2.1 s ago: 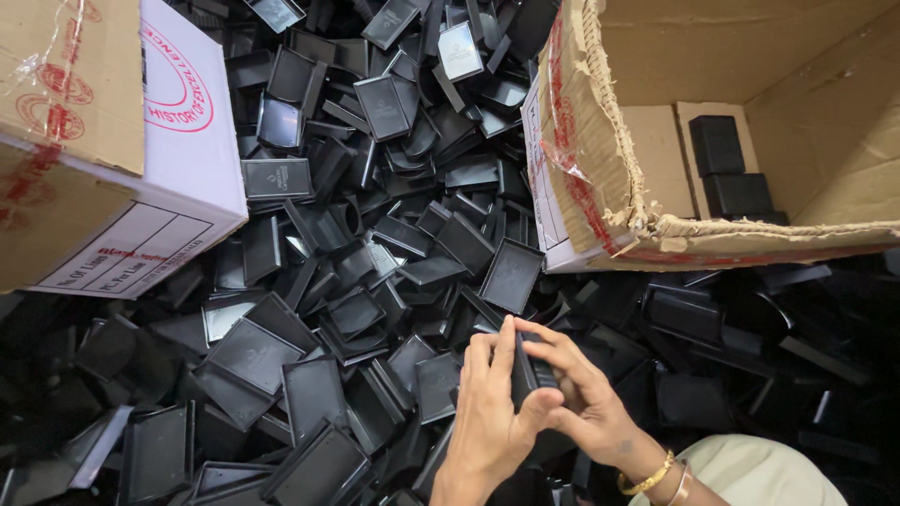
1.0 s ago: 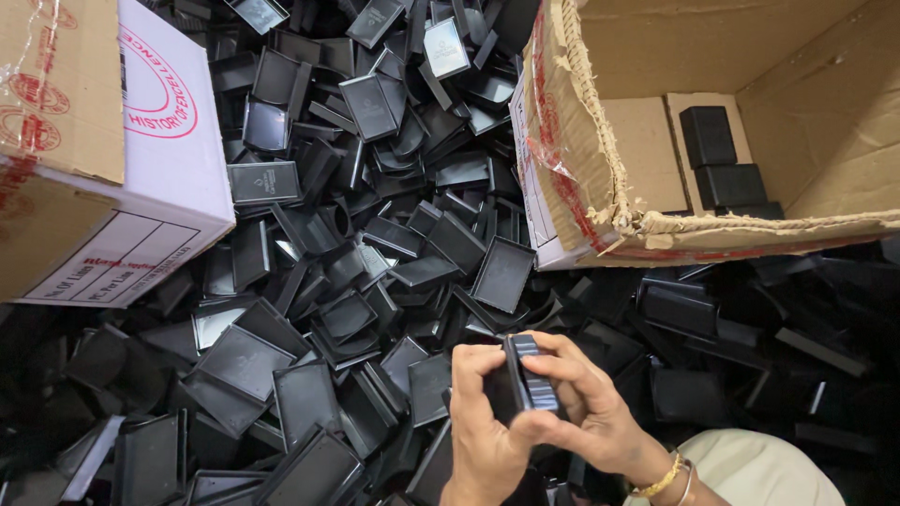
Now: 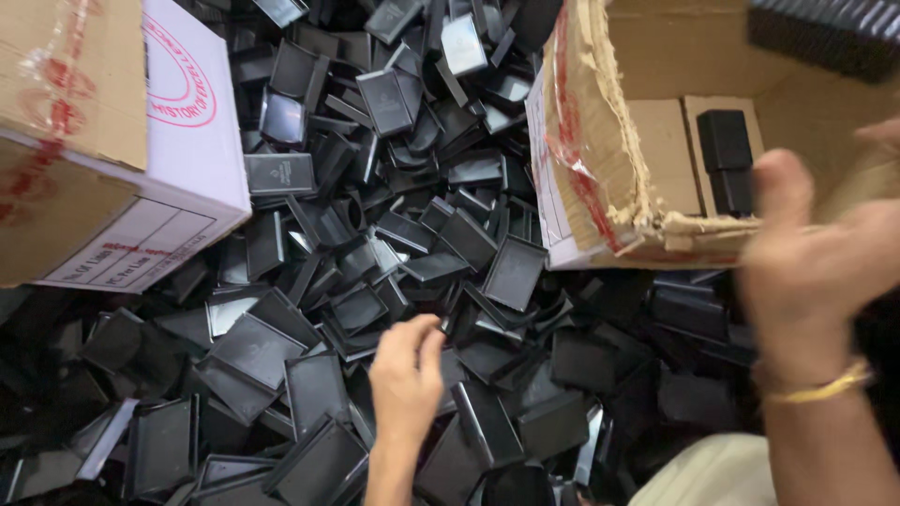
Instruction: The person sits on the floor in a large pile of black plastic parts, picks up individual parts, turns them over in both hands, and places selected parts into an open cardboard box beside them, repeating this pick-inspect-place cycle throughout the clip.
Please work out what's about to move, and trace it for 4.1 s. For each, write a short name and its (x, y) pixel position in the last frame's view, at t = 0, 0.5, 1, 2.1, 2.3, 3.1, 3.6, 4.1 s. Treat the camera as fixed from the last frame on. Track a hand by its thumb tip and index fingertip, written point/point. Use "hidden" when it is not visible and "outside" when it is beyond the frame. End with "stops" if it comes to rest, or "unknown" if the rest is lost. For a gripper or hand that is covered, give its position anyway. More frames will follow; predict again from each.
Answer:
black ribbed plastic case: (823, 31) (790, 195) stops
black plastic tray half: (513, 273) (493, 287) (523, 349) (560, 356) (588, 328) (704, 210) (780, 132) (780, 132)
left hand: (454, 336)/(442, 311) (464, 357)/(462, 340) (523, 366)/(506, 313) (512, 375)/(487, 322) (405, 322)/(379, 290) (433, 345)/(406, 306) (414, 306)/(404, 291) (425, 310)/(394, 267)
right hand: (732, 182)/(768, 171) (519, 298)/(513, 268) (525, 423)/(516, 344) (619, 337)/(614, 302) (740, 172)/(760, 131) (391, 243)/(398, 214) (507, 402)/(492, 351) (537, 409)/(541, 361)

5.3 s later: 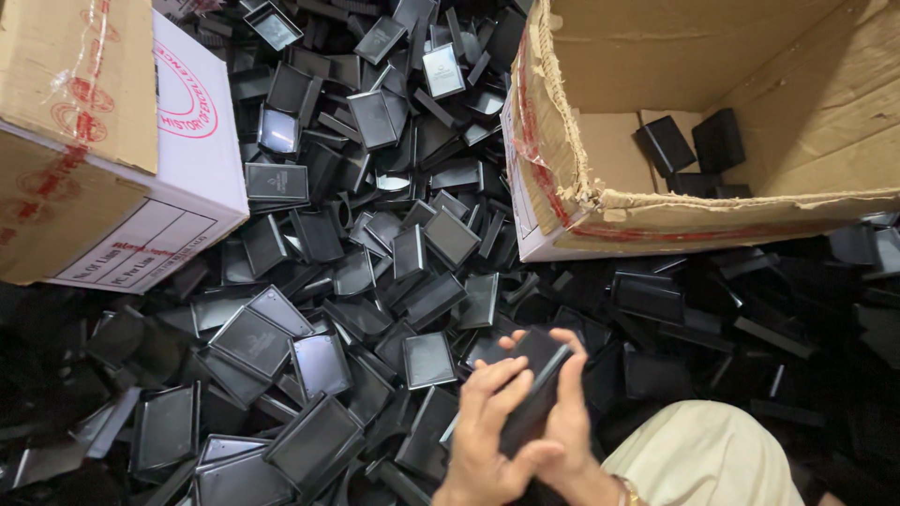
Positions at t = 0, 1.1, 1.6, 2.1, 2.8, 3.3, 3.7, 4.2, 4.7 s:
black ribbed plastic case half: hidden (536, 335) (514, 330) (548, 319) (503, 359) (513, 345) (659, 174) (608, 166) (608, 166)
black plastic lid: hidden hidden (374, 228) (345, 263) (489, 378) (509, 354) (665, 178) (628, 155) (628, 155)
left hand: (535, 426)/(516, 374) (348, 305)/(344, 297) (395, 231)/(398, 219) (391, 268)/(385, 270) (512, 396)/(476, 349) (509, 398)/(483, 350) (448, 371)/(417, 335) (473, 395)/(439, 346) (472, 385)/(451, 333)
right hand: (583, 360)/(548, 334) (560, 378)/(548, 347) (534, 375)/(527, 318) (543, 361)/(552, 297) (523, 365)/(505, 322) (543, 336)/(522, 309) (678, 231)/(683, 202) (512, 335)/(510, 298) (538, 338)/(547, 319)

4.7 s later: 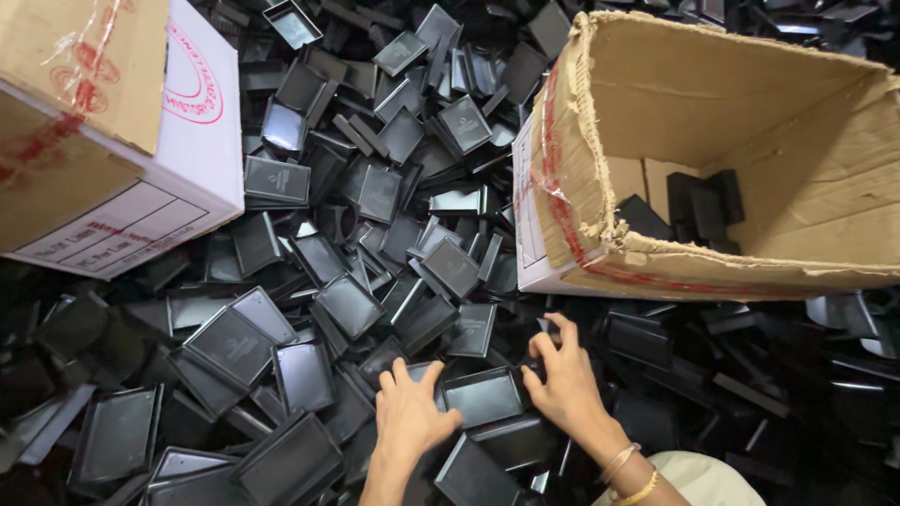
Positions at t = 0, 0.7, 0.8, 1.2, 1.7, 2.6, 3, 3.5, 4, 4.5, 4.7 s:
glossy black plastic tray half: (420, 382) (320, 303) (312, 301) (288, 299) (293, 301) (481, 368) (493, 350) hidden hidden hidden hidden
black ribbed plastic case half: hidden hidden hidden hidden (434, 235) (532, 349) (522, 359) hidden hidden hidden hidden
black ribbed plastic case half: hidden hidden hidden hidden hidden hidden hidden hidden (463, 264) (472, 246) (495, 311)
black plastic lid: hidden hidden hidden hidden hidden hidden hidden hidden (380, 342) (388, 369) (410, 348)
left hand: (451, 414)/(435, 356) (347, 341)/(319, 324) (352, 341)/(324, 323) (367, 347)/(336, 328) (381, 349)/(345, 325) (498, 422)/(500, 368) (496, 394)/(482, 344) (462, 405)/(438, 346) (394, 348)/(371, 337) (394, 397)/(387, 354) (429, 385)/(391, 325)
right hand: (524, 371)/(535, 353) (466, 248)/(467, 236) (460, 233)/(457, 224) (443, 218)/(442, 195) (449, 243)/(427, 218) (532, 415)/(522, 311) (541, 358)/(531, 309) (587, 242)/(604, 208) (484, 265)/(471, 249) (471, 263)/(492, 250) (497, 320)/(500, 294)

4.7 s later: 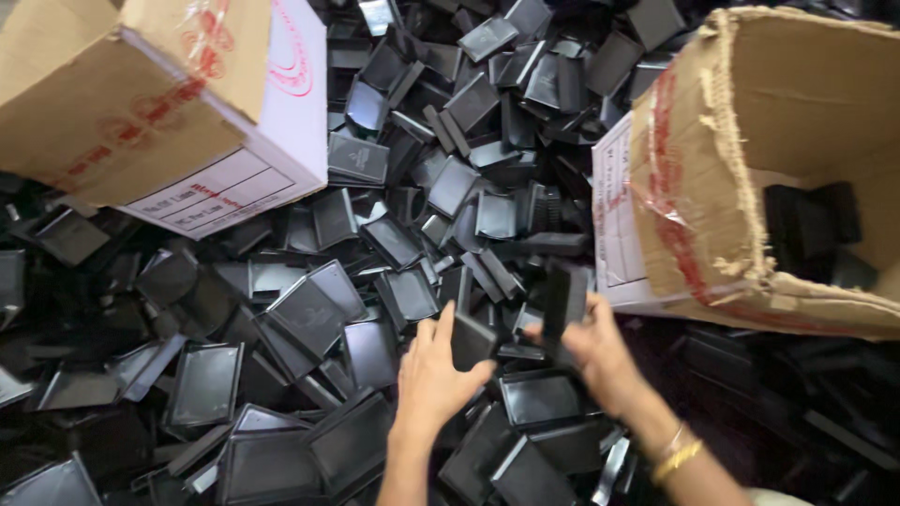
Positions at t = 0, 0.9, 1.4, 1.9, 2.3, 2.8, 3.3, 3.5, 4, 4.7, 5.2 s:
black ribbed plastic case half: (562, 312) (568, 360) (574, 359) hidden hidden hidden hidden hidden hidden hidden hidden
black plastic lid: (470, 339) (536, 370) (573, 365) hidden hidden hidden hidden hidden hidden hidden hidden
black plastic lid: hidden hidden hidden hidden hidden (503, 344) (544, 373) (475, 326) (427, 326) (525, 346) (570, 331)
black ribbed plastic case half: hidden hidden hidden hidden hidden hidden hidden hidden (541, 285) (550, 331) (574, 325)
left hand: (486, 378)/(452, 313) (564, 401)/(552, 346) (545, 390)/(534, 341) (482, 405)/(486, 360) (481, 400)/(476, 371) (504, 353)/(488, 330) (516, 355)/(525, 328) (468, 329)/(477, 311) (417, 319)/(419, 301) (546, 374)/(522, 317) (556, 372)/(537, 322)
right hand: (565, 322)/(567, 295) (539, 418)/(570, 320) (620, 364)/(612, 323) (553, 236)/(550, 221) (538, 249)/(525, 226) (553, 372)/(529, 340) (549, 307)/(532, 311) (501, 282)/(498, 271) (536, 297)/(551, 282) (552, 384)/(560, 310) (599, 340)/(595, 299)

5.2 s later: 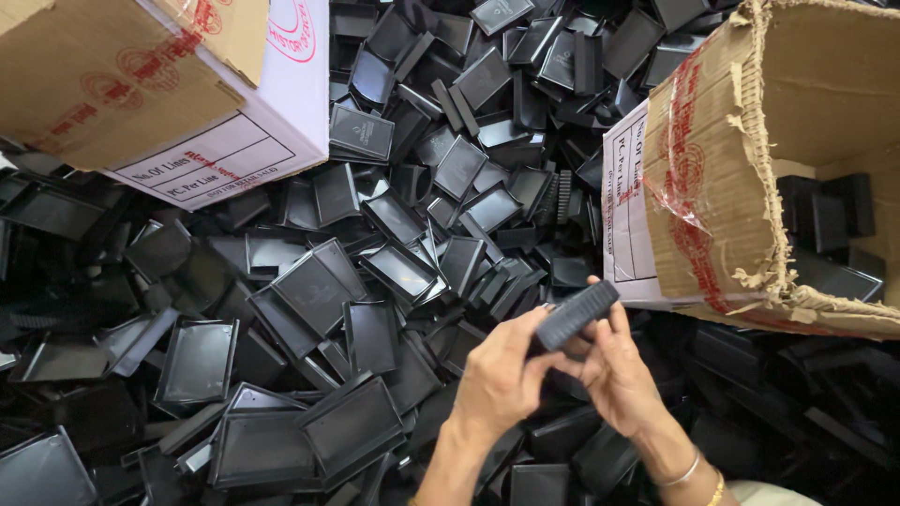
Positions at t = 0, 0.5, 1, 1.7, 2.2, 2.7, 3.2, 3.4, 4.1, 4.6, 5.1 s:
black plastic tray half: hidden hidden (422, 297) (538, 340) (576, 333) hidden hidden hidden hidden hidden hidden
black ribbed plastic case half: hidden hidden (528, 251) (567, 336) (576, 327) hidden hidden hidden hidden hidden hidden
black plastic lid: hidden hidden hidden hidden hidden hidden (457, 277) (488, 353) (453, 300) (503, 310) (558, 346)
black ribbed plastic case half: hidden hidden hidden hidden hidden hidden hidden hidden (549, 206) (570, 292) (591, 339)
left hand: (560, 360)/(543, 309) (499, 364)/(502, 318) (389, 299)/(419, 274) (535, 387)/(547, 331) (555, 354)/(537, 313) (473, 311)/(470, 303) (488, 329)/(467, 289) (506, 374)/(485, 329) (473, 315)/(432, 295) (502, 347)/(483, 298) (568, 395)/(560, 332)
right hand: (602, 329)/(599, 287) (727, 243)/(747, 207) (512, 267)/(535, 251) (570, 381)/(565, 292) (597, 339)/(600, 295) (545, 265)/(558, 232) (510, 320)/(517, 295) (513, 362)/(505, 329) (548, 237)/(550, 195) (555, 323)/(576, 265) (574, 388)/(596, 314)

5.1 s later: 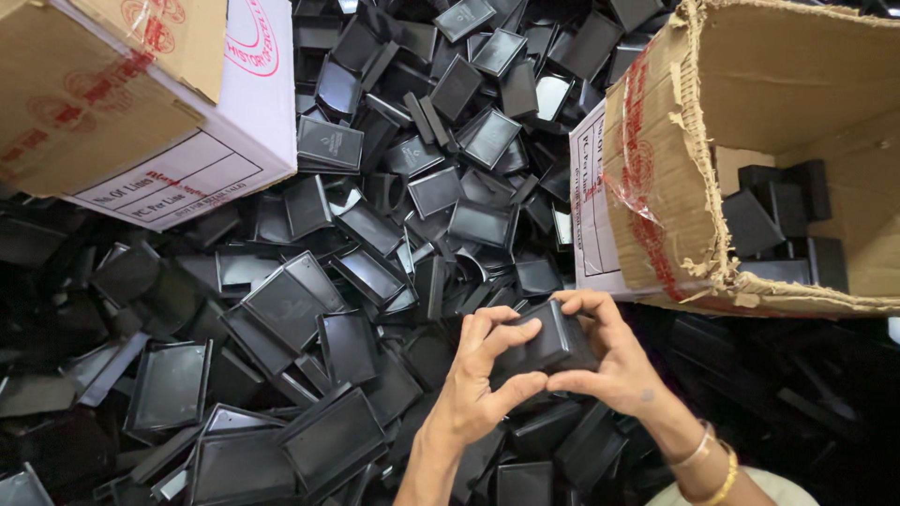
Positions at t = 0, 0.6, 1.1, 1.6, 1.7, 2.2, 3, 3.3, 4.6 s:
black plastic lid: (534, 344) (533, 326) hidden hidden hidden hidden hidden hidden hidden
black ribbed plastic case half: (565, 335) (532, 315) hidden hidden hidden hidden hidden hidden hidden
black ribbed plastic case half: hidden hidden (740, 225) (569, 369) (587, 365) (577, 352) (582, 344) (561, 348) hidden
black plastic lid: hidden hidden hidden (540, 343) (573, 354) (553, 362) (559, 353) (561, 354) hidden
left hand: (545, 391)/(535, 330) (513, 351)/(489, 312) (491, 339)/(478, 314) (506, 349)/(517, 323) (536, 383)/(554, 342) (554, 407)/(558, 353) (564, 420)/(566, 348) (546, 373)/(533, 324) (451, 347)/(404, 288)
right hand: (553, 385)/(570, 310) (564, 348)/(565, 312) (797, 280)/(691, 236) (609, 342)/(583, 319) (606, 341)/(583, 315) (579, 387)/(578, 305) (578, 383)/(593, 294) (602, 366)/(608, 322) (443, 305)/(436, 294)

